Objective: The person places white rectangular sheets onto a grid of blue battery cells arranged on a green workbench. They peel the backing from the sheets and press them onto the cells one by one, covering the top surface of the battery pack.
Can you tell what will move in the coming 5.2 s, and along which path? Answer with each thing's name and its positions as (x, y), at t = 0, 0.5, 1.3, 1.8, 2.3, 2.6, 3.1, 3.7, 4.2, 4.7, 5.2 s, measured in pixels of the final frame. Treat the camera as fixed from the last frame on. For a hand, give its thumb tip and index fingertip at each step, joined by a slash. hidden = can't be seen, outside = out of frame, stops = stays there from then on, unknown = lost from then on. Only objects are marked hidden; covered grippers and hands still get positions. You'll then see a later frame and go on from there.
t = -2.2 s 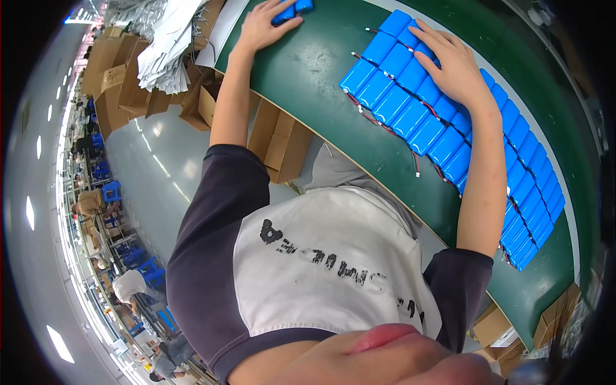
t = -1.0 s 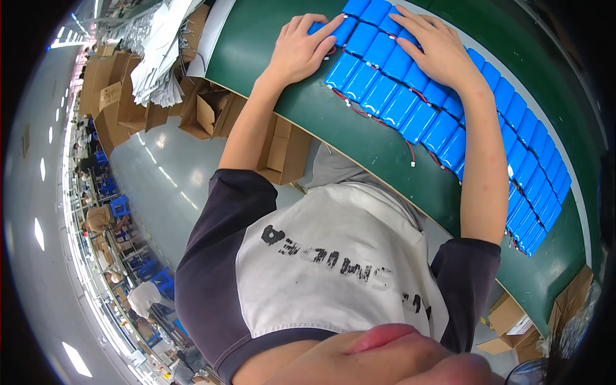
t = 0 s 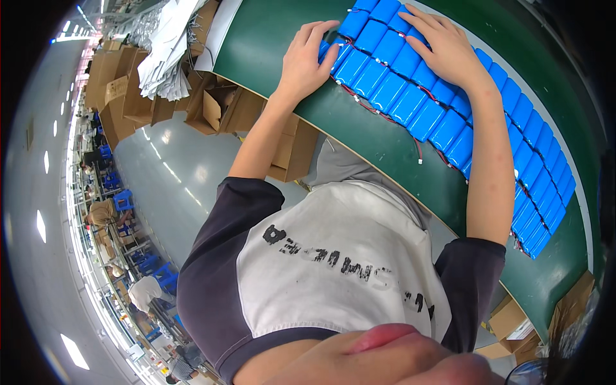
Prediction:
blue battery pack: hidden (274, 3) outside (347, 4) (334, 21) (334, 21) (330, 23) (326, 33) stops
blue battery pack: hidden hidden hidden hidden (306, 17) (310, 4) outside (346, 4) (343, 9) stops
left hand: (336, 46)/(338, 25) outside (325, 3)/outside (345, 8)/outside (314, 21)/(323, 6) (314, 6)/outside outside (371, 66)/(358, 26) (364, 88)/(368, 53) (392, 122)/(415, 85) (456, 178)/(491, 153)
right hand: (413, 39)/(409, 16) (417, 39)/(409, 15) (399, 37)/(395, 13) (413, 40)/(406, 17) unknown

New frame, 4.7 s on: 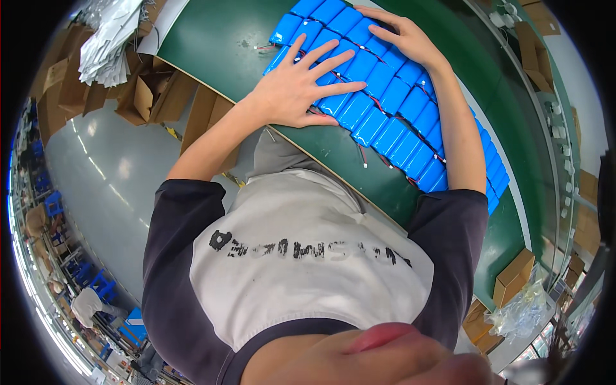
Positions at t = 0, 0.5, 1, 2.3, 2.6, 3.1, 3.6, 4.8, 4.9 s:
stack of white label sheets: (164, 24) (164, 24) (164, 24) (164, 24) (164, 24) (164, 24) (164, 24) (200, 33) (200, 41)
left hand: (337, 121)/(365, 88) (394, 173)/(430, 152) (405, 203)/(443, 181) (466, 193)/(486, 166) (461, 196)/(480, 166) (475, 175)/(491, 158) (186, 9)/outside (205, 53)/(170, 40) (199, 64)/(162, 57)
right hand: (368, 25)/(357, 11) (429, 77)/(427, 62) (469, 120)/(470, 104) (493, 176)/(502, 163) (485, 179)/(498, 168) (506, 191)/(510, 179) (515, 197)/(512, 182) (522, 208)/(521, 195) (528, 221)/(528, 206)

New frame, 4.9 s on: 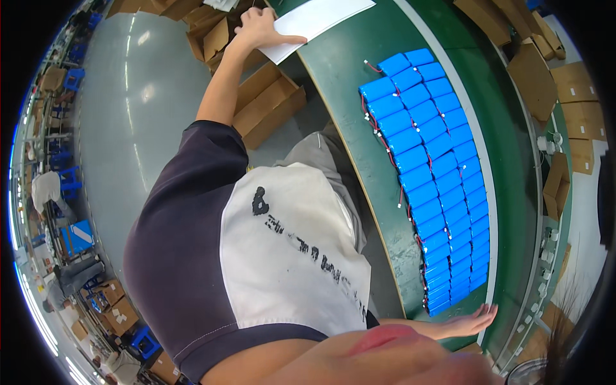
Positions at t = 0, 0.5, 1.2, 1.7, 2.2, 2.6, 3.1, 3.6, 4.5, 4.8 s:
stack of white label sheets: (313, 23) (341, 99) (368, 123) (377, 123) (352, 80) (332, 17) (324, 23) stops
white rectangular label: hidden hidden hidden hidden (442, 117) (454, 65) (422, 58) (425, 58) hidden hidden
white rectangular label: hidden hidden hidden hidden (427, 134) (458, 81) (430, 74) (455, 69) (406, 63) (400, 69)
white rectangular label: hidden hidden hidden hidden (409, 149) (462, 98) (437, 88) (458, 83) (416, 79) (411, 83)
white rectangular label: hidden hidden hidden hidden (390, 162) (466, 113) (444, 100) (464, 98) (425, 93) (422, 97)
left hand: (300, 41)/(272, 12) (322, 118)/(320, 78) (362, 87)/(377, 95) (384, 85)/(397, 80) (349, 27)/(352, 9) (400, 21)/(405, 20) (407, 53)/(421, 52) (407, 66)/(428, 55) (376, 48)/(384, 47) (376, 55)/(387, 53)
right hand: (492, 316)/(496, 305) (380, 131)/(394, 107) (373, 134)/(400, 120) (387, 138)/(399, 124) (435, 153)/(437, 139) (461, 72)/(464, 73) (433, 60)/(435, 63) (463, 59)/(468, 62) (415, 54)/(413, 53) (408, 60)/(407, 60)

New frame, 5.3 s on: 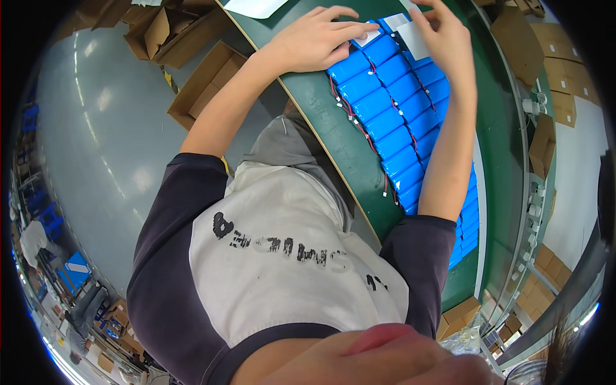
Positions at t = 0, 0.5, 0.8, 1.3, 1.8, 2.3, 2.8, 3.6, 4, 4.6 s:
stack of white label sheets: (255, 7) (255, 7) hidden hidden hidden hidden hidden (414, 5) (390, 13) (415, 13)
white rectangular label: (411, 35) (359, 54) (345, 61) (344, 67) (347, 70) stops
white rectangular label: (421, 50) (377, 67) (398, 84) (383, 85) (400, 49) (381, 50) (377, 50) hidden hidden hidden
left hand: (350, 41)/(366, 33) (307, 51)/(327, 43) (301, 65)/(320, 57) (314, 78)/(339, 69) (342, 68)/(358, 55) (350, 64)/(371, 45) (350, 69)/(372, 52) (349, 49)/(371, 32) outside outside
right hand: (417, 11)/(419, 3) (366, 37)/(363, 26) (359, 46)/(364, 35) (354, 54)/(359, 45) (405, 43)/(402, 23) (386, 34)/(374, 23) (388, 43)/(386, 27) outside outside (442, 1)/outside

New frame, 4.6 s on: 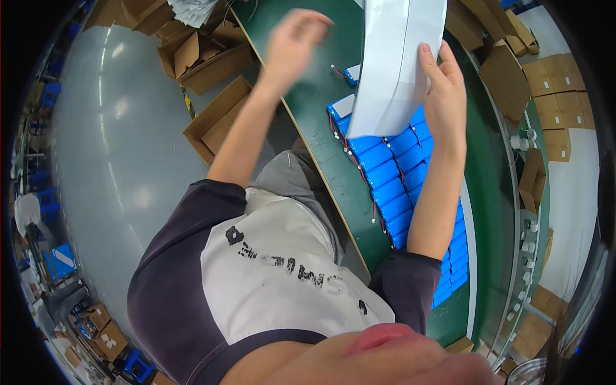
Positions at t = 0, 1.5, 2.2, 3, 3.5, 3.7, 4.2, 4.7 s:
stack of white label sheets: (397, 58) (371, 53) (363, 56) (359, 42) (343, 57) (330, 66) (294, 42) (283, 42)
white rectangular label: hidden hidden hidden hidden hidden (366, 34) (419, 70) (406, 82)
white rectangular label: hidden hidden hidden hidden hidden (368, 60) (425, 87) (413, 94)
white rectangular label: hidden hidden hidden hidden hidden (370, 80) (432, 102) (419, 107)
white rectangular label: hidden hidden hidden hidden hidden (371, 101) (438, 116) (425, 119)
left hand: (325, 24)/(326, 21) (342, 11)/(361, 16) (355, 18)/(372, 14) (352, 24)/(348, 23) (336, 25)/(332, 20) (331, 29)/(327, 28) (278, 25)/(273, 15) (394, 76)/(399, 67)
right hand: (419, 46)/(412, 35) (415, 42)/(430, 39) (374, 49)/(388, 31) (374, 40)/(370, 30) (386, 48)/(372, 37) (390, 45)/(381, 42) (435, 71)/(434, 70) (419, 81)/(422, 82)

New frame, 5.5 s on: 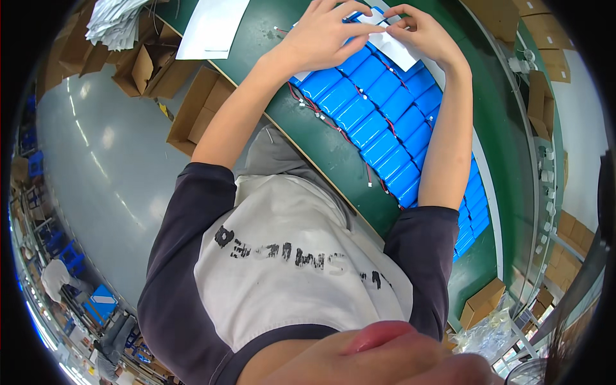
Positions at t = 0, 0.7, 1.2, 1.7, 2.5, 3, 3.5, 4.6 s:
stack of white label sheets: (212, 27) (212, 27) (212, 27) (212, 27) (210, 24) (302, 13) (289, 1) (227, 47)
white rectangular label: (379, 36) (381, 37) hidden hidden (370, 18) stops
white rectangular label: (405, 60) (410, 63) (435, 58) (412, 66) (393, 51) hidden hidden hidden
left hand: (363, 38)/(375, 27) (370, 46)/(391, 33) (378, 58)/(391, 49) (381, 72)/(403, 64) (194, 69)/(199, 49) (275, 34)/(277, 10) outside (304, 54)/(310, 38)
right hand: (390, 32)/(389, 20) (401, 39)/(397, 22) (443, 42)/(437, 25) (415, 55)/(406, 36) (404, 20)/(397, 18) (315, 1)/outside (288, 27)/(289, 0) (357, 47)/(355, 41)

